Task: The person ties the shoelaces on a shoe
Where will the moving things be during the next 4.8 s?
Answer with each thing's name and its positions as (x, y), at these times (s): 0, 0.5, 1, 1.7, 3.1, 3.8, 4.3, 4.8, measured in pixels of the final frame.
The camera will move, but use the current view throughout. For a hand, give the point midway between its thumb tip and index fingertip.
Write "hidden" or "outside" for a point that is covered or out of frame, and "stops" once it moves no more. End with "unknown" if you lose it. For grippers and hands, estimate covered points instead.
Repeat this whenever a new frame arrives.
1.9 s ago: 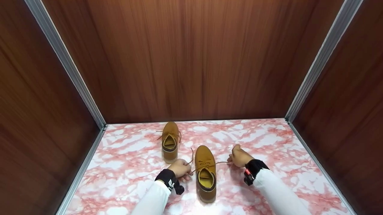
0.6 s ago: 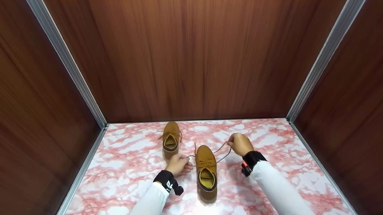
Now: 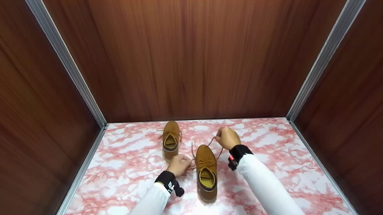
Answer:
right hand: (219, 136) (204, 138) (210, 151) (205, 166) (208, 162) (209, 162) (208, 160) (209, 157)

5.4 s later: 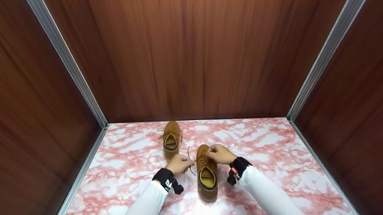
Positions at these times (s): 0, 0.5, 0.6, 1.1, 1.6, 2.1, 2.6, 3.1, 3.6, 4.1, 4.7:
brown shoelace: (202, 161) (205, 164) stops
left hand: (197, 163) (206, 168) (209, 171) (206, 170) (203, 157) (207, 160) (208, 161) (206, 160) (206, 159) (203, 159) (203, 159)
right hand: (211, 154) (211, 153) (211, 153) (212, 154) (212, 152) (211, 152) (215, 151) (219, 159) (213, 170) (215, 168) (216, 165)

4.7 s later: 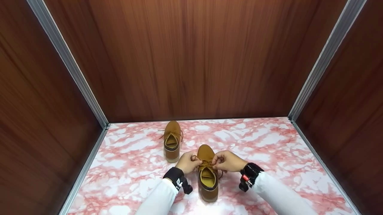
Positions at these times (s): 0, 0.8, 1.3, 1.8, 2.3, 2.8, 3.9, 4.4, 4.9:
right hand: (217, 165) (216, 163) (212, 161) (209, 161) (211, 161) stops

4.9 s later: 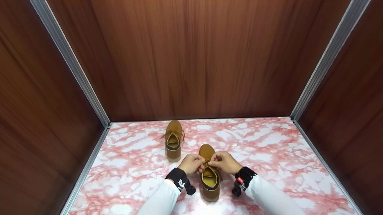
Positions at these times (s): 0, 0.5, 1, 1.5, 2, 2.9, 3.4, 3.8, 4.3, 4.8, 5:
left hand: (208, 160) (208, 160) (208, 160) (208, 160) (208, 160) (202, 157) (195, 158) (195, 159) (202, 154) (203, 157) (202, 159)
right hand: (213, 162) (214, 162) (218, 162) (216, 170) (214, 171) (223, 157) (229, 157) stops

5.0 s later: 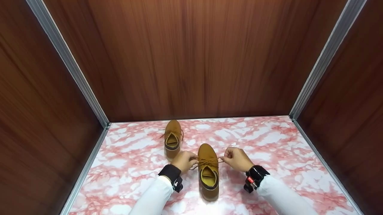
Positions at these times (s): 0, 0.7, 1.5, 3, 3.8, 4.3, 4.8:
left hand: (201, 158) (198, 160) (193, 164) (196, 160) (205, 173) stops
right hand: (227, 157) (233, 157) (238, 158) (232, 158) (220, 178) (218, 179) (216, 178)

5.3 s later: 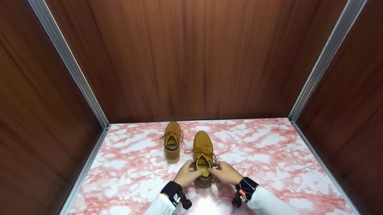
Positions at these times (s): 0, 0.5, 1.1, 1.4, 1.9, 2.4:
tan suede shoe: (203, 158) (200, 145) (197, 140) (198, 140) (196, 141) hidden
brown shoelace: (202, 151) (199, 138) (197, 134) (197, 134) (195, 135) hidden
left hand: (204, 165) (201, 150) (199, 144) (198, 144) (197, 142) unknown
right hand: (212, 165) (209, 150) (207, 145) stops

